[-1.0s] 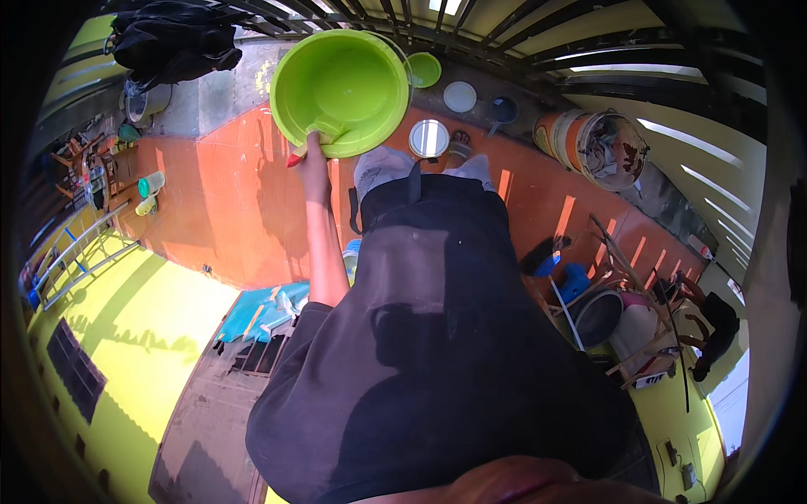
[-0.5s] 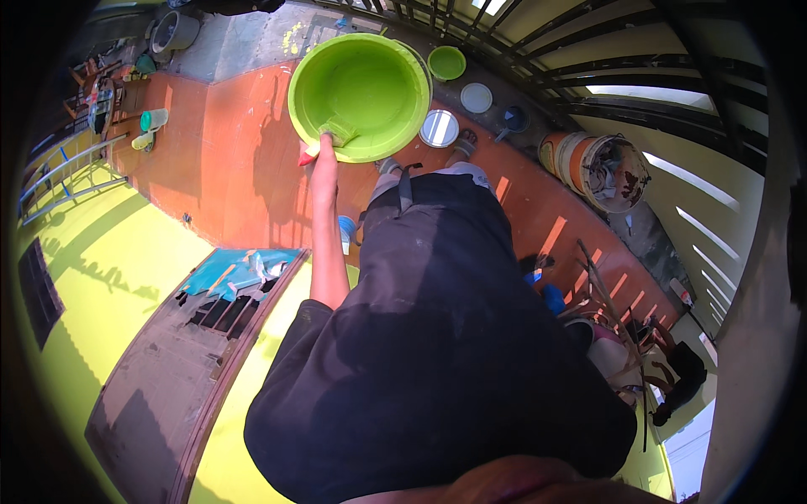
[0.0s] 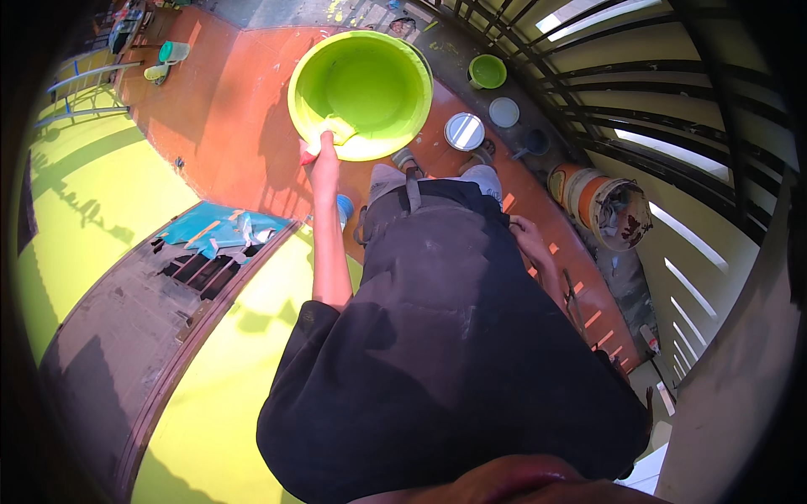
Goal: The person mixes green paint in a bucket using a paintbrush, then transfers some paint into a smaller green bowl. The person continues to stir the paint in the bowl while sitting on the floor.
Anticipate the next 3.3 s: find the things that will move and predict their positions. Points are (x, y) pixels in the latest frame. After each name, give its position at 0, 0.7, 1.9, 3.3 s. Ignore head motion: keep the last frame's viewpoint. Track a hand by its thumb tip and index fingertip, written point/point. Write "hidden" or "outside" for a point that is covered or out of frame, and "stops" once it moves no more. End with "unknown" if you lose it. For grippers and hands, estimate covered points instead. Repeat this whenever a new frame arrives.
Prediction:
large green paint bucket: (361, 96) (322, 132) (395, 138) (408, 132)
red-handled paintbrush: (324, 139) (298, 173) (382, 189) (407, 151)
left hand: (327, 132)/(319, 121) (299, 168)/(292, 160) (384, 177)/(370, 173) (406, 145)/(396, 150)
right hand: (502, 229)/(502, 233) (437, 183)/(444, 177) (508, 274)/(507, 274) (515, 116)/(518, 113)

